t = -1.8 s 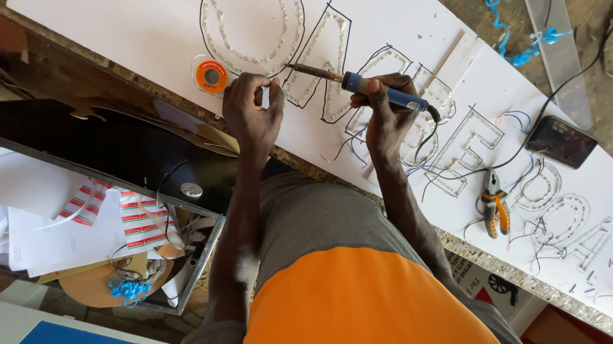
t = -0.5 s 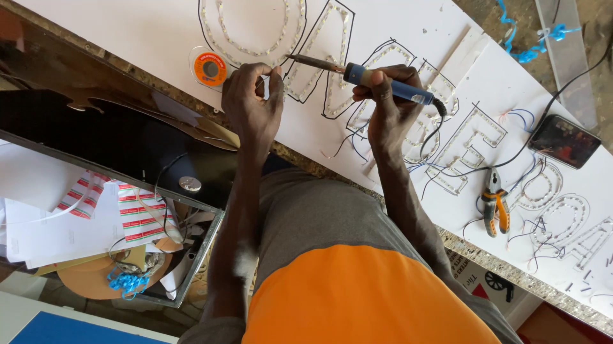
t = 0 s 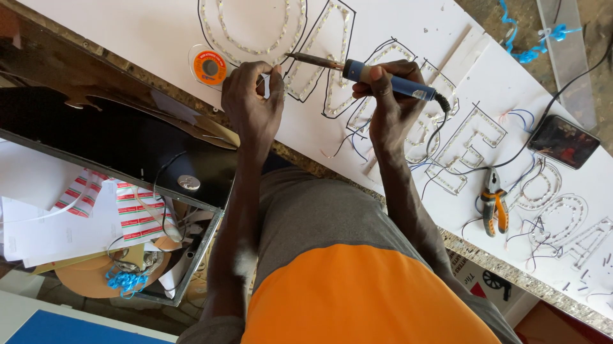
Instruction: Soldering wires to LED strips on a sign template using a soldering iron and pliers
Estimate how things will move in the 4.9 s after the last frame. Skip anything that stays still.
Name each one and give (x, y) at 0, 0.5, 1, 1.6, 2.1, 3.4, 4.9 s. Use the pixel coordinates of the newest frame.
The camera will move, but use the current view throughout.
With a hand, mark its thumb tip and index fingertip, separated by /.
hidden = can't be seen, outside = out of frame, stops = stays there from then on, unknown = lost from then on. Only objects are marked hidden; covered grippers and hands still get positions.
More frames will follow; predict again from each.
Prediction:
blue-handled soldering iron: (357, 71) (356, 72) (357, 70) (356, 69) (365, 67) (545, 157) (552, 202)
left hand: (276, 69)/(272, 75) (274, 70)/(271, 77) (275, 69)/(271, 76) (279, 65)/(273, 70) (276, 63)/(272, 68) (334, 101)/(333, 99) (427, 176)/(437, 174)
right hand: (376, 70)/(379, 71) (375, 70)/(378, 71) (377, 69)/(379, 70) (379, 69)/(380, 70) (390, 66)/(389, 68) (568, 176)/(562, 174) (579, 213)/(565, 205)

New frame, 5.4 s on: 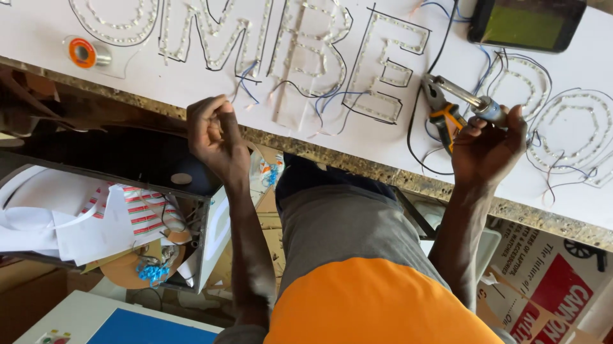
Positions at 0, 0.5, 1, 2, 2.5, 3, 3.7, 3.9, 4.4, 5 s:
blue-handled soldering iron: (488, 109) (551, 145) (543, 159) (547, 142) (548, 126) (562, 126) (563, 134) (562, 135) stops
left hand: (227, 105)/(225, 99) (371, 104)/(379, 98) (479, 112)/(483, 104) (437, 141)/(441, 137) (457, 76)/(460, 71) (452, 75)/(468, 72) (472, 83)/(481, 76) (472, 83)/(482, 75) (476, 82)/(482, 76) (456, 79)/(467, 76)
right hand: (515, 108)/(504, 114) (576, 171)/(567, 157) (548, 191)/(551, 177) (551, 173)/(555, 157) (552, 158)/(557, 142) (570, 160)/(571, 143) (573, 165)/(575, 149) (573, 164)/(575, 149) (572, 166)/(573, 153) (570, 166)/(572, 153)

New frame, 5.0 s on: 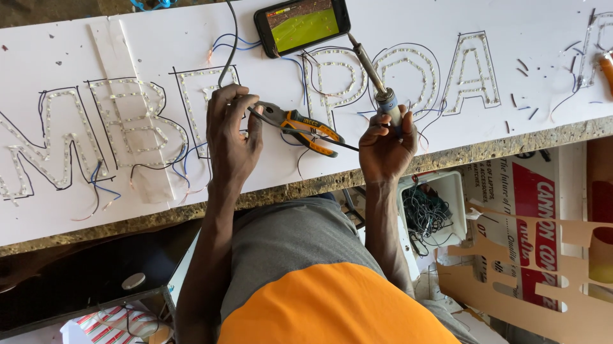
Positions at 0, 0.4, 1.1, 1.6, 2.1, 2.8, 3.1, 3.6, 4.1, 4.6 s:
blue-handled soldering iron: (386, 100) (386, 101) (382, 99) (389, 101) (389, 102) (388, 100) (395, 93) (396, 107) (401, 110) (403, 109)
left hand: (254, 105)/(258, 99) (247, 109)/(258, 99) (243, 106)/(249, 104) (255, 107)/(256, 104) (255, 111)/(253, 108) (246, 111)/(244, 109) (224, 121)/(221, 110) (288, 96)/(308, 87) (282, 91)/(293, 91) (277, 91)/(289, 86)
right hand: (407, 118)/(401, 107) (407, 119)/(400, 109) (404, 117)/(397, 108) (410, 119)/(404, 110) (410, 120)/(404, 111) (410, 120)/(403, 109) (405, 120)/(409, 104) (412, 128)/(409, 115) (416, 128)/(413, 116) (419, 128)/(416, 115)

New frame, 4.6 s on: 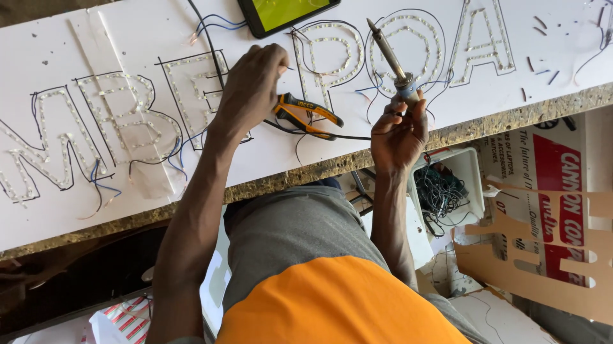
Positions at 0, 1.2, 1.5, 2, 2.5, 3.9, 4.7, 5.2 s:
blue-handled soldering iron: (405, 86) (406, 82) (402, 81) (404, 83) (404, 82) (395, 86) (393, 84) (385, 87)
short blue and black wire pair: (286, 69) (233, 105) (234, 126) (243, 130) (241, 130) (209, 150) (212, 144) (203, 145)
left hand: (269, 77)/(280, 71) (234, 113)/(236, 101) (234, 117)/(241, 110) (247, 118)/(253, 113) (245, 120)/(250, 117) (228, 130)/(234, 125) (229, 125)/(234, 121) (224, 129)/(228, 125)
right hand: (423, 106)/(419, 91) (425, 100)/(419, 87) (422, 97)/(416, 83) (424, 99)/(418, 86) (423, 98)/(417, 86) (417, 101)/(406, 90) (414, 95)/(401, 87) (406, 93)/(389, 91)

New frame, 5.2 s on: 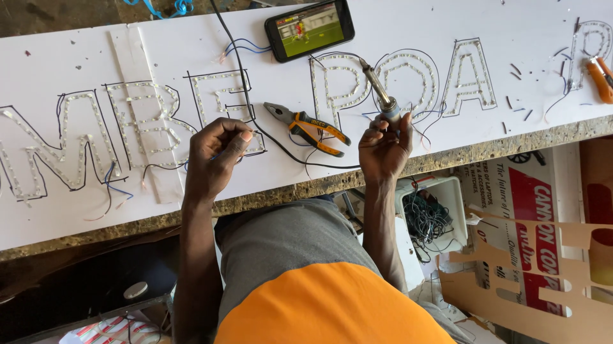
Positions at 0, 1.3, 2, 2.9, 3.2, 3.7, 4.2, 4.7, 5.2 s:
blue-handled soldering iron: (390, 110) (388, 102) (389, 103) (391, 107) (391, 109) (389, 110) (386, 108) (380, 108) (371, 106)
short blue and black wire pair: (246, 141) (241, 134) (241, 136) (238, 142) (238, 145) (237, 160) (236, 153) (212, 164) (200, 166)
left hand: (248, 136)/(250, 133) (244, 125)/(246, 124) (244, 128)/(246, 126) (241, 132)/(243, 131) (241, 135)/(243, 134) (237, 133)/(243, 133) (229, 133)/(232, 131) (213, 132)/(217, 131) (185, 131)/(188, 132)
right hand: (409, 116)/(394, 113) (408, 108)/(392, 107) (411, 110)/(391, 108) (409, 114)/(391, 111) (409, 116)/(391, 113) (409, 117)/(389, 115) (405, 115)/(386, 113) (398, 113)/(380, 112) (389, 113)/(370, 112)

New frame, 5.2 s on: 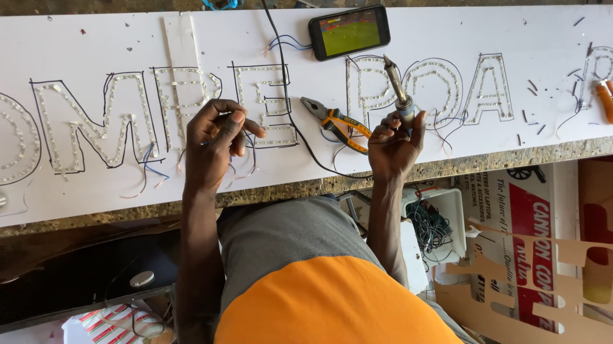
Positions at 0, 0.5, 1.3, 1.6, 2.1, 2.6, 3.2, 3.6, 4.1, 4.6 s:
blue-handled soldering iron: (405, 107) (398, 105) (384, 99) (378, 100) (376, 100) (375, 92) (315, 109) (324, 84) (330, 76) (259, 96)
short blue and black wire pair: (251, 148) (246, 141) (223, 128) (223, 138) (214, 139) (195, 143) (253, 149) (280, 123) (279, 129) (236, 160)
left hand: (242, 113)/(243, 115) (234, 115)/(234, 112) (213, 111)/(214, 109) (193, 104)/(200, 106) (192, 110)/(198, 105) (233, 134)/(219, 113) (270, 121)/(249, 96) (274, 123)/(263, 104) (279, 138)/(276, 123) (236, 158)/(234, 152)
right hand: (423, 114)/(404, 113) (415, 112)/(396, 111) (402, 104)/(382, 105) (395, 103)/(375, 105) (396, 102)/(375, 107) (395, 114)/(403, 98) (246, 152)/(256, 160) (288, 123)/(306, 119) (304, 125)/(299, 112) (234, 150)/(237, 149)

